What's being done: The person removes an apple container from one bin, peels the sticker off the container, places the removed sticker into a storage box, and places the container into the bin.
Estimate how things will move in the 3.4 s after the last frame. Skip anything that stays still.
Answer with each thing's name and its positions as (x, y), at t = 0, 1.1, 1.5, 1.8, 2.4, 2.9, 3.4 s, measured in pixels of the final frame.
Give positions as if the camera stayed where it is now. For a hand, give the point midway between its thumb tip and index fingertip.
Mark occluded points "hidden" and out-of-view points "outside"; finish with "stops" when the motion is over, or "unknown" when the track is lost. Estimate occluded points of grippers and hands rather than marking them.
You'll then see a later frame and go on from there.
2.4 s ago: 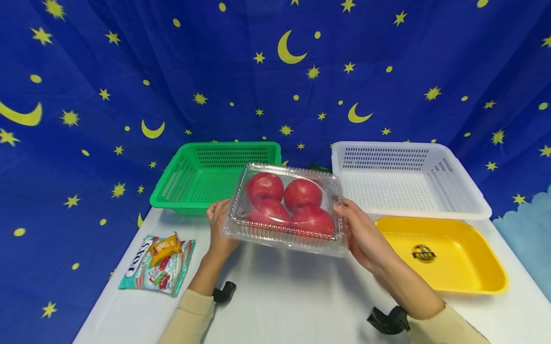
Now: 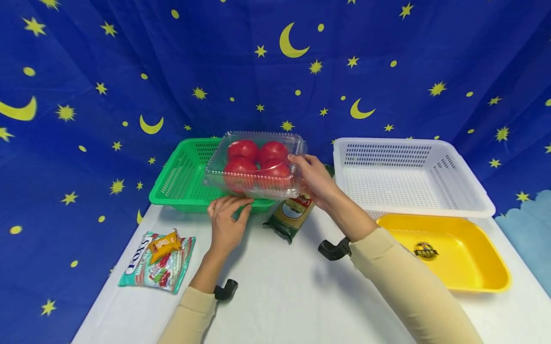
clear plastic container of red apples: (257, 165) (247, 164) (243, 165) (240, 167) (239, 167) (233, 169) hidden
right hand: (293, 155) (277, 155) (271, 157) (267, 162) (266, 161) (263, 158) unknown

